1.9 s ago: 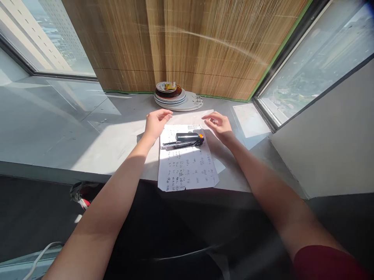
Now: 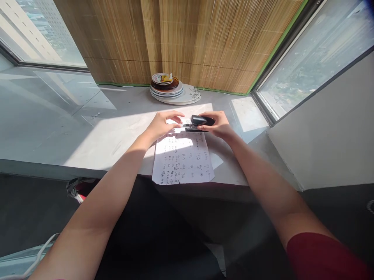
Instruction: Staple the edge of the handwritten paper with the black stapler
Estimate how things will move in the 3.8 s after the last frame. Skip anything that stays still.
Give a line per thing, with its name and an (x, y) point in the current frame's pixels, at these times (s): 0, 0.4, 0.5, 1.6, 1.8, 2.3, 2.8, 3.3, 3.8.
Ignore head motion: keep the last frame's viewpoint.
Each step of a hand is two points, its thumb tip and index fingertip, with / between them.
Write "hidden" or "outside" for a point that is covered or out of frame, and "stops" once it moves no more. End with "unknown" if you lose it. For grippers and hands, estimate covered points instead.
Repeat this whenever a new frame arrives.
black stapler: (201, 123) (204, 119) (211, 113) (210, 121) (208, 121) (205, 121) stops
left hand: (181, 126)/(184, 120) (191, 129)/(192, 123) (192, 132)/(195, 126) (197, 140)/(201, 132) stops
right hand: (196, 127)/(196, 120) (198, 124)/(198, 117) (204, 116)/(206, 112) (203, 125)/(200, 116) (202, 119)/(198, 113) (199, 120)/(194, 118) stops

